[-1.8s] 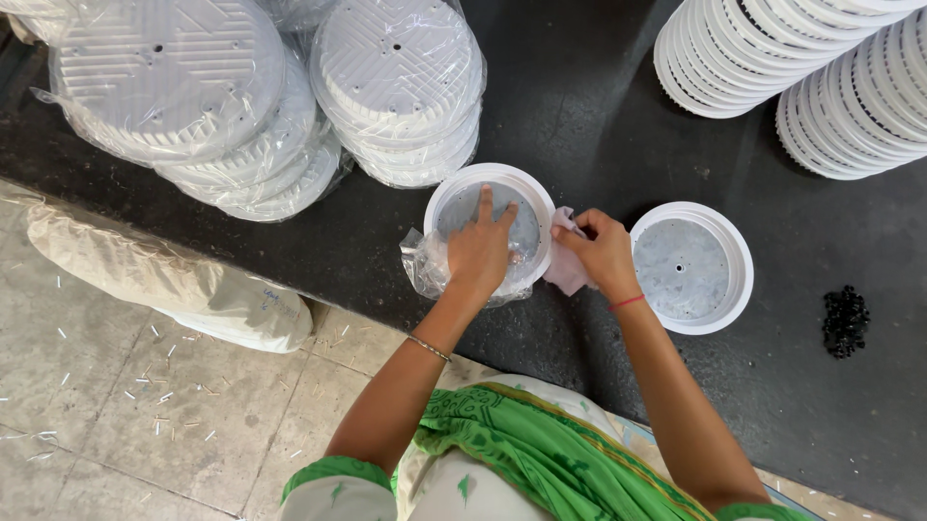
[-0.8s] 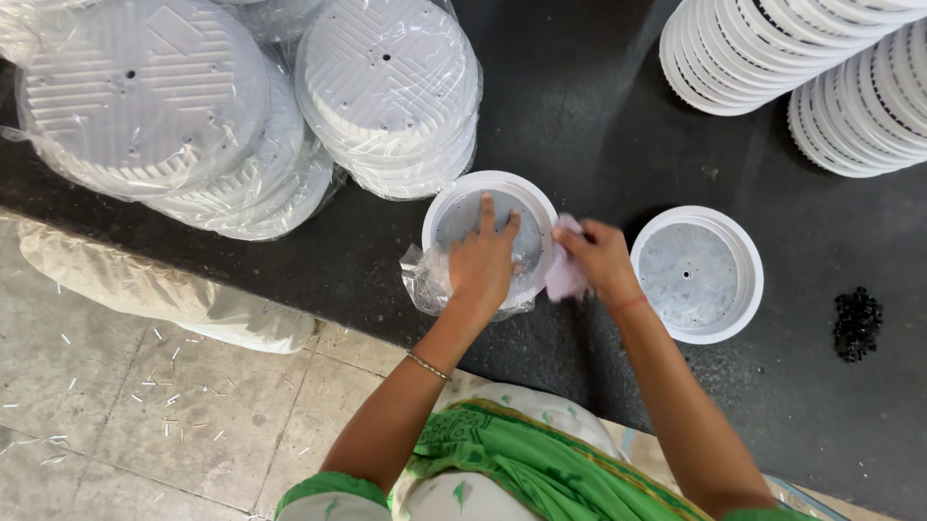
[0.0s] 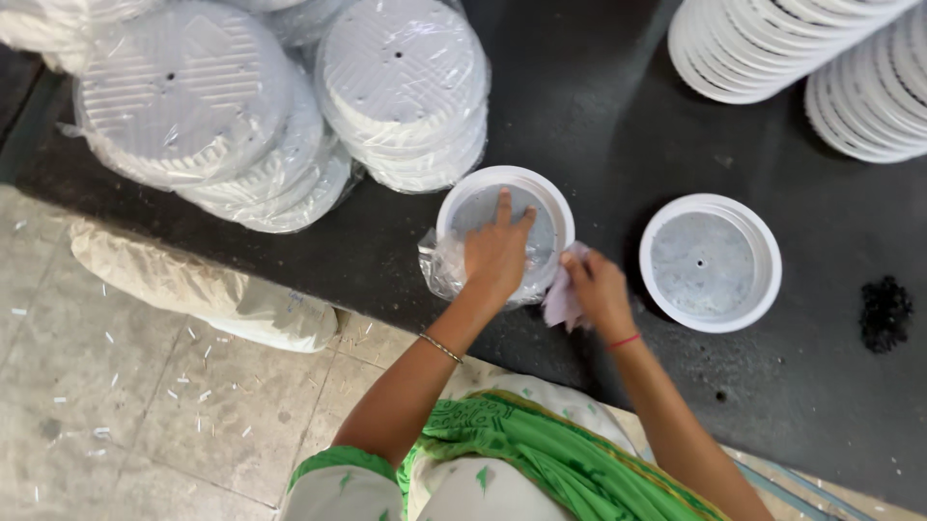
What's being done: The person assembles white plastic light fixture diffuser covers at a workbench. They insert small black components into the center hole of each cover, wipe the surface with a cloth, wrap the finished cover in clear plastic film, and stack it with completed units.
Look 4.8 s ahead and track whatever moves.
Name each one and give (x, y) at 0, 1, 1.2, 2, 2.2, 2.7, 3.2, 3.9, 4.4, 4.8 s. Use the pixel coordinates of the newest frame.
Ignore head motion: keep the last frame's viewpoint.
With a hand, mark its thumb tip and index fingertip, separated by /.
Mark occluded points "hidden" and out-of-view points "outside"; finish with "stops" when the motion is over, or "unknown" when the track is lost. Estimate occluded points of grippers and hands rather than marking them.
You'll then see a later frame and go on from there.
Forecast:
white round diffuser cover: (505, 232) (653, 198) outside outside stops
white round diffuser cover: (708, 263) (708, 263) (708, 263) (708, 263) (708, 263) (706, 270) (707, 268) (665, 279) (620, 282) (617, 279)
crumpled clear plastic film: (448, 266) (530, 252) (726, 169) outside (736, 185) (639, 305) (637, 308) (622, 244) (549, 307) (555, 309)
lilac wiping cloth: (568, 292) (673, 388) (700, 396) (775, 414) (898, 415) (768, 334) (663, 193) (716, 364) (722, 353) (687, 336)
left hand: (523, 258)/(531, 209) (562, 210)/(547, 210) (793, 108)/(768, 112) outside (797, 185)/(791, 165) (720, 321)/(743, 267) (713, 310)/(737, 260) (687, 272)/(690, 274) (637, 324)/(646, 268) (638, 325)/(658, 261)
right hand: (563, 258)/(574, 268) (682, 368)/(670, 372) (714, 376)/(698, 378) (812, 407)/(793, 401) outside/(922, 417) (771, 312)/(776, 314) (667, 220)/(653, 211) (706, 340)/(702, 336) (724, 348)/(715, 346) (688, 313)/(696, 313)

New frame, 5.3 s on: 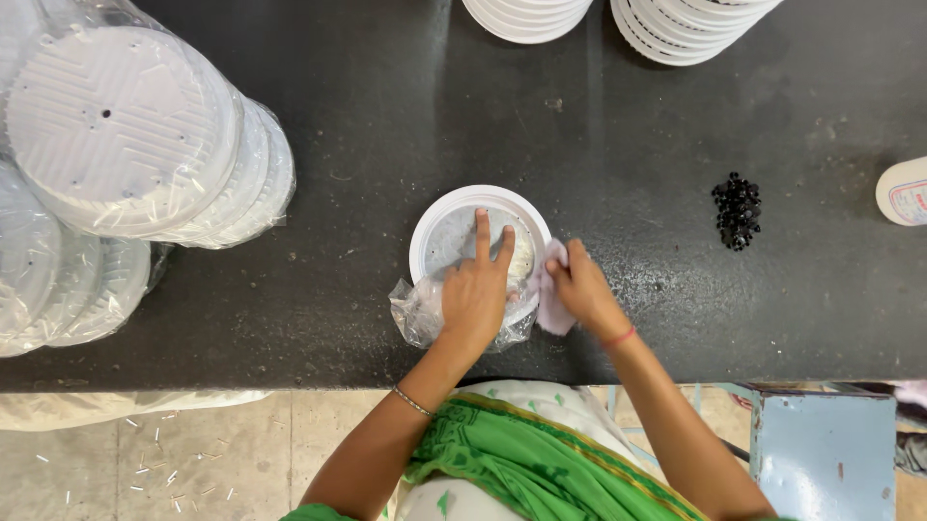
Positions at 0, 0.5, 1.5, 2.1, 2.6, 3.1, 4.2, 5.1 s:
white round diffuser cover: (481, 256) (481, 257) (464, 268) (478, 271) (479, 275) (487, 268) stops
lilac wiping cloth: (556, 289) (547, 260) outside outside outside hidden (568, 243) (560, 305)
white plastic bottle: (905, 192) (905, 192) (905, 192) outside outside (912, 189) stops
left hand: (512, 297)/(506, 229) (512, 296)/(508, 230) (500, 303)/(500, 240) (510, 302)/(513, 241) (514, 306)/(515, 244) (517, 303)/(520, 243) (517, 297)/(511, 235) (510, 299)/(506, 239)
right hand: (550, 255)/(565, 253) (549, 234)/(563, 235) outside outside outside unknown

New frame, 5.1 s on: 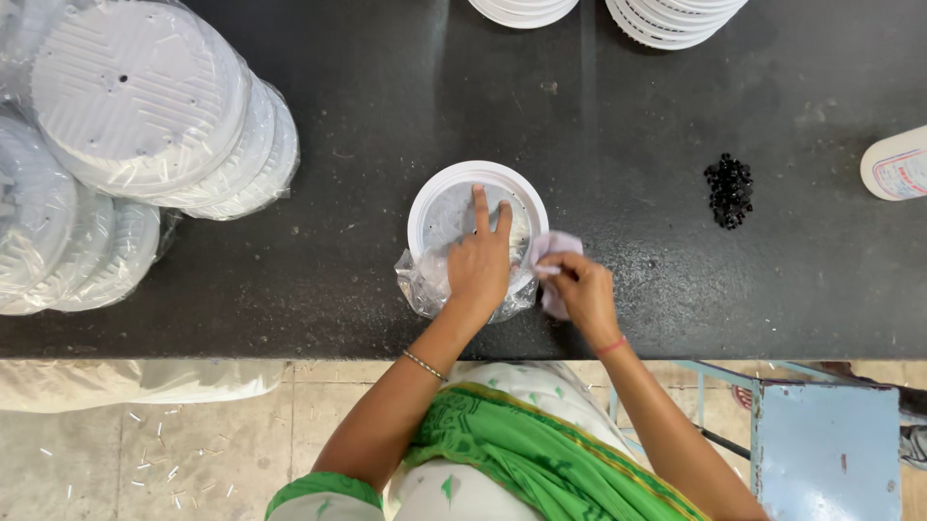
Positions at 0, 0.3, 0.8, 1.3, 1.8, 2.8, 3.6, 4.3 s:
crumpled clear plastic film: (429, 284) (426, 283) (432, 282) (433, 279) (434, 276) (433, 279) (454, 276) (420, 279)
lilac wiping cloth: (553, 269) (583, 249) (559, 242) (568, 249) (570, 253) (550, 214) (408, 221) (532, 184)
left hand: (506, 264)/(501, 204) (508, 268)/(500, 206) (510, 263)/(501, 202) (513, 258)/(501, 194) (514, 256)/(502, 191) (496, 238)/(498, 189) (506, 239)/(505, 196) (502, 258)/(488, 200)
right hand: (552, 267)/(548, 259) (591, 236)/(584, 233) (543, 230)/(552, 218) (553, 220)/(554, 223) (563, 220)/(552, 229) (538, 190)/(546, 195) (426, 218)/(416, 209) (521, 182)/(524, 174)

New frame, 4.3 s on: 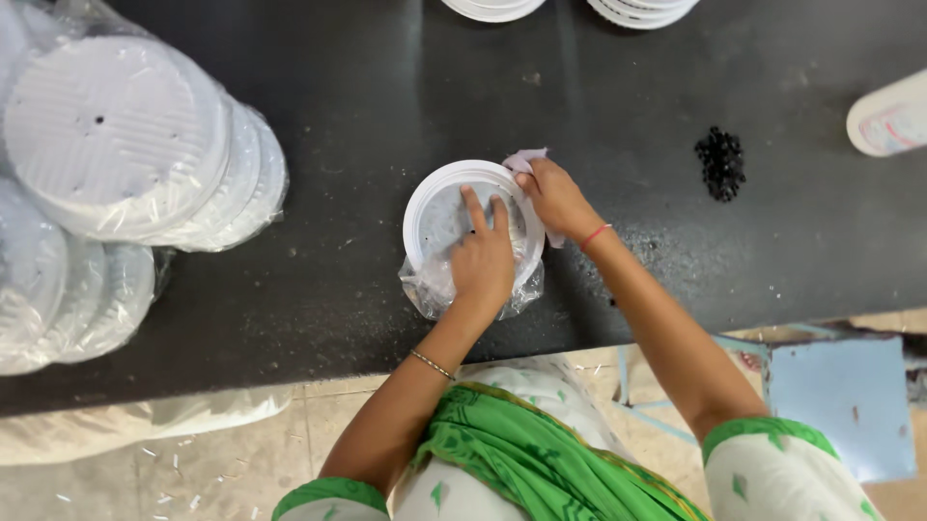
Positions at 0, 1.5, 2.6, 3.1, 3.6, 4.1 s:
white round diffuser cover: (474, 230) (471, 215) (473, 197) (534, 199) (522, 199) (535, 199)
crumpled clear plastic film: (433, 285) (301, 315) (391, 288) (453, 253) (448, 257) (461, 256)
lilac wiping cloth: (530, 177) (540, 250) (537, 296) (561, 301) stops
left hand: (512, 255)/(492, 199) (358, 282)/(356, 244) (437, 269)/(458, 247) (471, 206)/(473, 204) (465, 216)/(466, 214) (474, 216)/(474, 214)
right hand: (523, 178)/(525, 169) (533, 222)/(549, 221) (528, 327)/(542, 296) (721, 197)/(721, 186) (722, 197)/(721, 186) (680, 182)/(687, 178)

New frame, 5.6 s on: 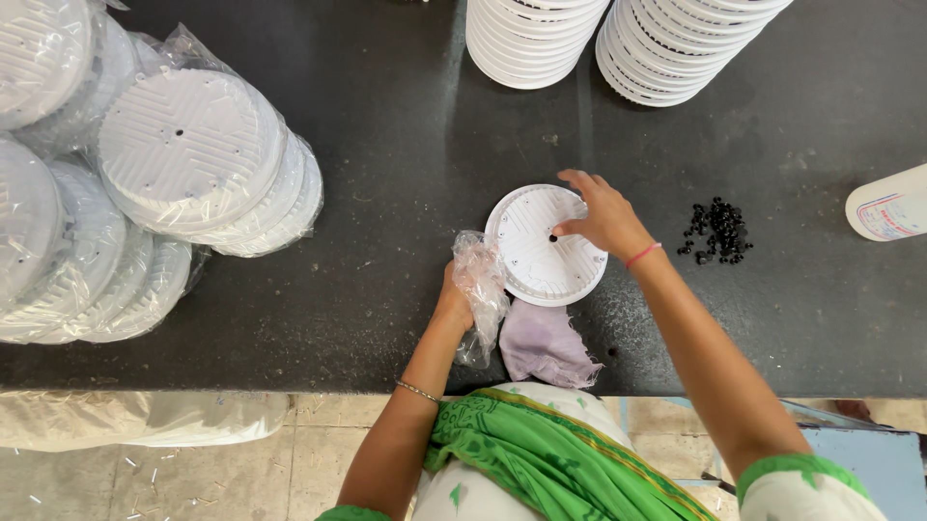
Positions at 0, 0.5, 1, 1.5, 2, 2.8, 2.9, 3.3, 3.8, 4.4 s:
white round diffuser cover: (547, 243) (548, 236) (563, 246) (550, 187) outside outside outside outside outside outside
crumpled clear plastic film: (479, 289) (477, 289) (472, 290) (410, 267) (435, 291) (434, 287) (432, 286) (433, 288) (415, 288) (426, 279)
small black component: (553, 237) (552, 246) (551, 256) hidden hidden hidden hidden hidden hidden hidden
stack of white diffuser covers: (532, 36) (532, 36) (532, 36) (532, 36) (532, 36) outside outside outside outside outside
left hand: (492, 252)/(492, 253) (490, 257)/(488, 249) (485, 245)/(489, 236) (409, 221)/(391, 190) (429, 254)/(429, 247) (427, 253)/(430, 249) (426, 253)/(429, 250) (429, 253)/(432, 251) (403, 256)/(404, 241) (440, 299)/(398, 269)
right hand: (556, 236)/(562, 175) (551, 239)/(547, 179) (609, 220)/(588, 203) (584, 202)/(573, 177) outside (541, 35)/(520, 56) (540, 25)/(522, 46) outside (503, 59)/(507, 34) (458, 297)/(430, 275)

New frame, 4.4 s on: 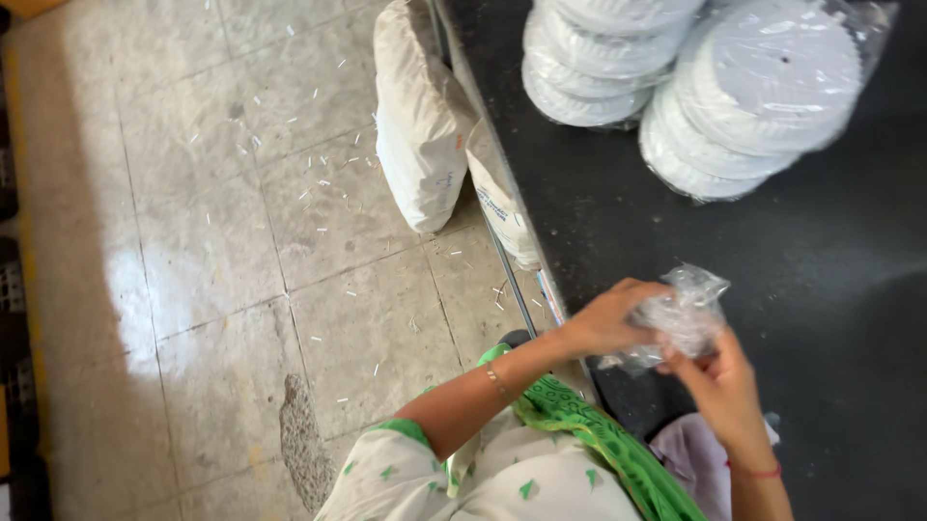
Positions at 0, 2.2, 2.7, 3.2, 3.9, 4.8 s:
plastic-wrapped pair of white covers: outside outside outside outside (743, 340) (724, 355)
left hand: (662, 339)/(669, 287) outside outside outside (741, 355)/(776, 281) (730, 313)/(734, 308)

